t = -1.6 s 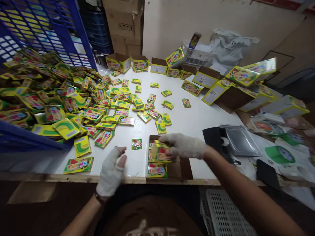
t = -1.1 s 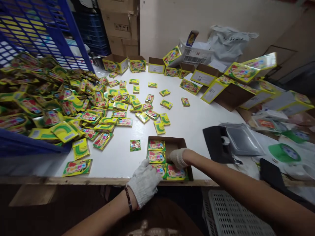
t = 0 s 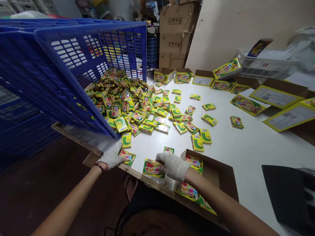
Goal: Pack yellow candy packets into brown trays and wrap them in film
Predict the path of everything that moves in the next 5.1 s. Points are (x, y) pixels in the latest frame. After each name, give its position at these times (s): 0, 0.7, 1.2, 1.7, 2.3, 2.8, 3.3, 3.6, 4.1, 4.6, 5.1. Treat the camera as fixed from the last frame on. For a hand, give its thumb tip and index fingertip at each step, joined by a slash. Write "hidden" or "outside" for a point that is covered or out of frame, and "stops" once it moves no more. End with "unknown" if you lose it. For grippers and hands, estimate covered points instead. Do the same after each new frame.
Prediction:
yellow candy packet: (154, 168) (146, 160) (220, 175) (214, 181) (216, 183) (216, 183) (216, 183) hidden hidden hidden hidden
yellow candy packet: (127, 157) (144, 160) (217, 174) hidden hidden hidden hidden hidden hidden hidden hidden
yellow candy packet: (127, 140) (127, 140) (127, 140) (127, 140) (166, 146) (238, 165) (226, 169) hidden hidden hidden hidden
yellow candy packet: (162, 128) (162, 128) (162, 128) (162, 128) (162, 128) (162, 128) (162, 128) (162, 128) (169, 131) (223, 158) (213, 168)
left hand: (124, 157)/(124, 148) (142, 159)/(142, 151) (203, 206)/(200, 194) (193, 192)/(194, 183) (161, 154)/(157, 141) (207, 179)/(204, 177) (198, 181)/(198, 167) (195, 156)/(196, 153) (166, 132)/(165, 129) (214, 175)/(211, 166) (208, 197)/(201, 182)
right hand: (159, 168)/(157, 163) (148, 165)/(146, 159) (230, 179)/(223, 175) (216, 188)/(210, 179) (198, 159)/(192, 151) (230, 161)/(223, 156) (219, 167)/(213, 165) (215, 173)/(208, 166) (215, 183)/(206, 172) (225, 163)/(222, 152) (218, 175)/(212, 170)

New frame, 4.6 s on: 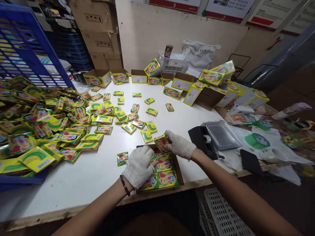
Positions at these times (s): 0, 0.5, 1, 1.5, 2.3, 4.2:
yellow candy packet: (162, 143) (161, 154) hidden hidden hidden hidden
yellow candy packet: (87, 146) (87, 146) (94, 142) (117, 155) (115, 173) (110, 158)
yellow candy packet: (104, 129) (104, 129) (104, 129) (104, 129) (119, 154) (111, 155)
left hand: (159, 161)/(155, 154) (161, 181)/(155, 171) (91, 149)/(94, 144) (119, 158)/(121, 150) (111, 159)/(112, 151) (96, 155)/(103, 154)
right hand: (164, 146)/(161, 138) (164, 157)/(161, 155) (165, 161)/(158, 155) (126, 153)/(117, 142) (123, 166)/(121, 167) (105, 154)/(109, 148)

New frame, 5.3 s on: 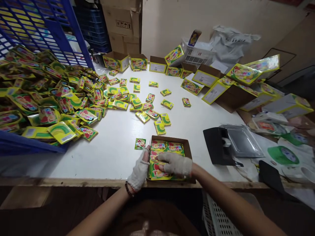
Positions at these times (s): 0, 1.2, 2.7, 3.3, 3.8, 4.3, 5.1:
yellow candy packet: (160, 127) (143, 124) (145, 127) (143, 123) (147, 119) (150, 121) (156, 157)
yellow candy packet: (166, 119) hidden (150, 128) (149, 125) (148, 122) (151, 124) hidden
left hand: (148, 151)/(152, 147) (141, 119)/(146, 120) (143, 130)/(143, 119) (142, 119)/(143, 116) (148, 128)/(144, 120) (148, 128)/(141, 114) (145, 126)/(143, 122)

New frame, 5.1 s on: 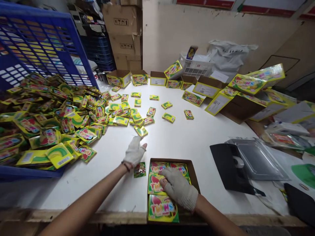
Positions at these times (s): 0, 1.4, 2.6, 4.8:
yellow candy packet: (168, 118) (170, 116) (170, 166) (159, 166)
yellow candy packet: (141, 130) (171, 132) (170, 170) hidden
yellow candy packet: hidden (135, 116) (135, 116) (132, 133)
left hand: (146, 145)/(144, 140) (165, 120)/(169, 114) (170, 206)/(173, 190) (135, 136)/(133, 133)
right hand: (162, 181)/(158, 178) (173, 135)/(173, 131) (172, 167)/(169, 161) (171, 177)/(177, 160)

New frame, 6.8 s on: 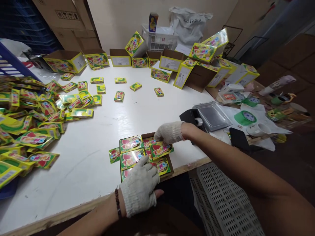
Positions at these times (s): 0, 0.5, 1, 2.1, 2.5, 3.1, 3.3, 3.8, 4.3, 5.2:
yellow candy packet: outside outside outside (147, 123) (150, 142) (146, 140) (146, 144) hidden hidden hidden
yellow candy packet: hidden hidden hidden (60, 163) (60, 163) (60, 163) (60, 163) (60, 163) (110, 156) (151, 167)
left hand: (164, 194)/(158, 182) (165, 207)/(160, 190) (32, 168)/(17, 158) (140, 134)/(136, 129) (145, 169)/(144, 153) (144, 169)/(144, 156) (143, 170)/(142, 156) (103, 162)/(103, 150) (109, 159)/(114, 151) (67, 150)/(59, 145)
right hand: (165, 145)/(164, 145) (147, 153)/(148, 149) (154, 157)/(152, 157) unknown

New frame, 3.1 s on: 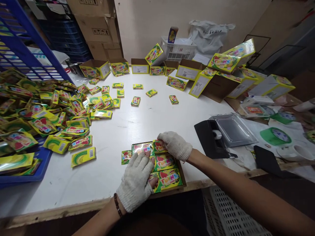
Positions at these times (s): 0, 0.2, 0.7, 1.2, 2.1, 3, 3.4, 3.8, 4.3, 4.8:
yellow candy packet: (83, 156) (83, 156) (83, 156) (128, 158) (164, 176) (169, 181) stops
yellow candy packet: (80, 142) (80, 142) (80, 142) (80, 142) (80, 143) (169, 149) (162, 164) stops
yellow candy packet: hidden hidden hidden hidden hidden (73, 134) (77, 132) (139, 134) (161, 147) (160, 148)
left hand: (156, 176)/(156, 162) (155, 177)/(155, 162) (118, 162)/(119, 150) (126, 160)/(130, 153) (88, 145)/(82, 139) (139, 144)/(135, 131) (77, 136)/(79, 130) (129, 136)/(131, 124) (101, 142)/(94, 132) (78, 147)/(65, 140)
right hand: (162, 143)/(159, 142) (160, 146)/(158, 144) (164, 156)/(158, 154) (153, 158)/(142, 151) (166, 169)/(162, 170) (167, 148)/(162, 134) (160, 166)/(154, 157) (156, 134)/(153, 129) (165, 139)/(163, 137) (166, 137)/(163, 140)

